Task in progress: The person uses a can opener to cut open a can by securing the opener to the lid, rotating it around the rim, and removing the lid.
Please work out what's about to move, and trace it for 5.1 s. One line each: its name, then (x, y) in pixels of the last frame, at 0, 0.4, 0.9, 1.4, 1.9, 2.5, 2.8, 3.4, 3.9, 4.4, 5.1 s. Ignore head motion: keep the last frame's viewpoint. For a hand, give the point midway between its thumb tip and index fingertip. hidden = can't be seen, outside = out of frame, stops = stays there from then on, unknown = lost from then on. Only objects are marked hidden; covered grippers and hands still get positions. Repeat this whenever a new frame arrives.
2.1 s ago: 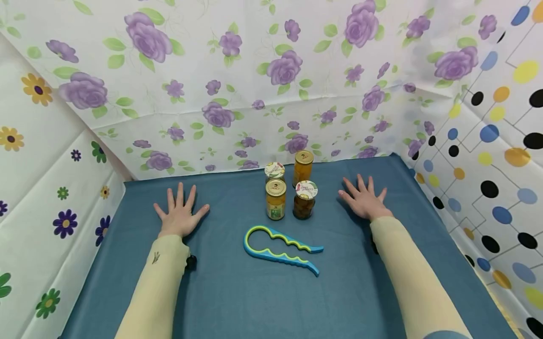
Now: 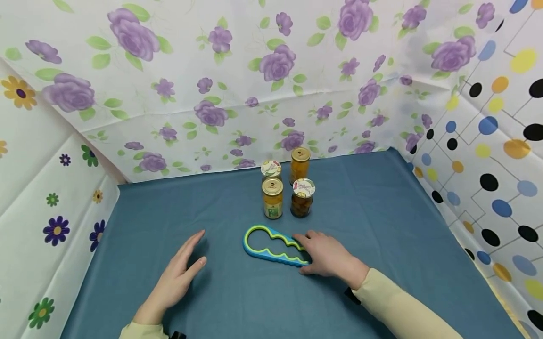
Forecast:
blue and green jar opener: (279, 247) (283, 249) (284, 250) (284, 244) (291, 215) (310, 208) (315, 207) (317, 208) (317, 208) (318, 207) (308, 211)
left hand: (205, 241) (206, 241) (208, 242) (207, 241) (208, 238) (201, 238) (202, 237) (214, 231) (237, 210) (268, 199) (274, 198)
right hand: (292, 251) (296, 253) (303, 247) (296, 243) (299, 212) (305, 200) (309, 200) (313, 201) (313, 202) (314, 200) (311, 205)

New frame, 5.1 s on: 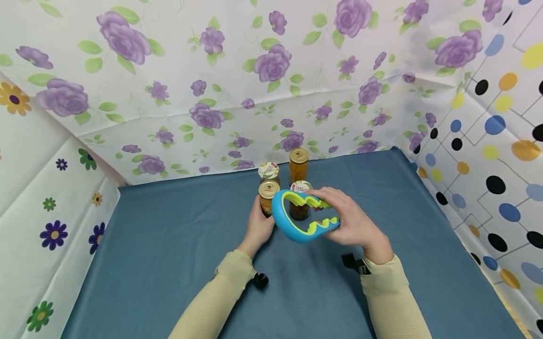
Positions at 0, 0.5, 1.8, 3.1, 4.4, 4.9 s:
blue and green jar opener: (305, 215) (294, 225) (273, 233) (273, 239) (277, 258) (280, 259)
glass jar of yellow fruit with green label: (268, 202) (267, 223) (273, 242) (274, 246) (277, 261) (280, 261)
gold metal jar lid: (269, 189) (264, 211) (279, 231) (280, 237) (284, 255) (286, 254)
left hand: (273, 200) (271, 215) (282, 231) (289, 239) (295, 254) (294, 253)
right hand: (307, 209) (302, 214) (292, 227) (291, 233) (293, 246) (296, 246)

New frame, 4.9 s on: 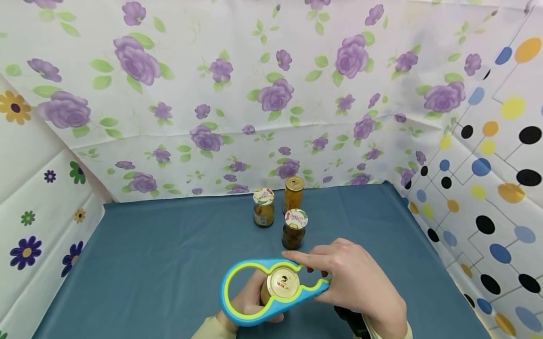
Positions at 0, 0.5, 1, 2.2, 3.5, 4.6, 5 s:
blue and green jar opener: (274, 288) (273, 290) (273, 289) (285, 276) (287, 272) stops
glass jar of yellow fruit with green label: (274, 290) (274, 291) (273, 290) (252, 272) (164, 255) stops
gold metal jar lid: (283, 282) (283, 284) (283, 284) (293, 273) stops
left hand: (288, 282) (289, 283) (289, 285) (261, 265) (174, 248) stops
right hand: (291, 274) (289, 275) (290, 274) (302, 266) stops

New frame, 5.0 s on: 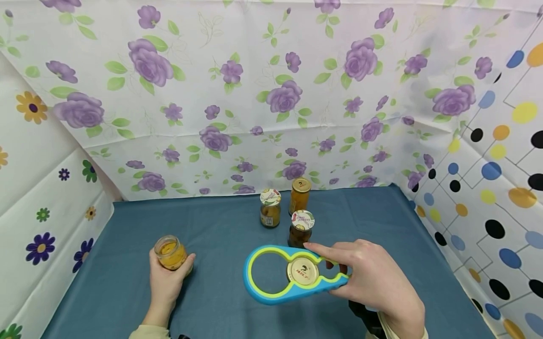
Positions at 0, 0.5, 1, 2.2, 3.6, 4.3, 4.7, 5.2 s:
gold metal jar lid: (303, 271) (303, 271) (306, 270) (300, 265) (294, 267) (295, 265) (295, 265) (287, 261)
left hand: (181, 246) (174, 243) (132, 246) (272, 233) (290, 254) (291, 252) (291, 252) (283, 246)

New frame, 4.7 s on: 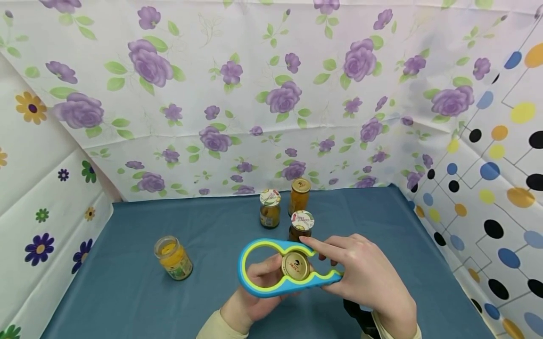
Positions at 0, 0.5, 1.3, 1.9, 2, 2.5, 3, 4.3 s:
gold metal jar lid: (295, 266) (287, 261) (213, 269) (168, 284) (168, 286) (165, 298) (168, 298) (170, 298)
left hand: (291, 252) (283, 246) (212, 255) (172, 276) (172, 279) (174, 286) (178, 288) (180, 289)

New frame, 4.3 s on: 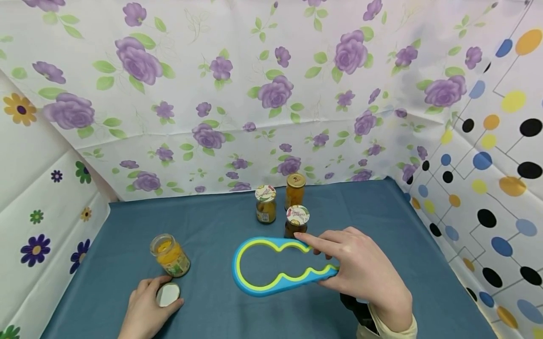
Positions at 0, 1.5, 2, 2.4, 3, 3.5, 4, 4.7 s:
blue and green jar opener: (284, 264) (286, 264) (287, 264) (289, 263) (290, 262) (292, 260) (292, 261) (297, 255)
left hand: (178, 286) (178, 286) (174, 285) (167, 275) (146, 270) (144, 268) (162, 264) (201, 255)
right hand: (302, 256) (306, 256) (307, 255) (308, 255) (310, 254) (312, 252) (312, 253) (316, 250)

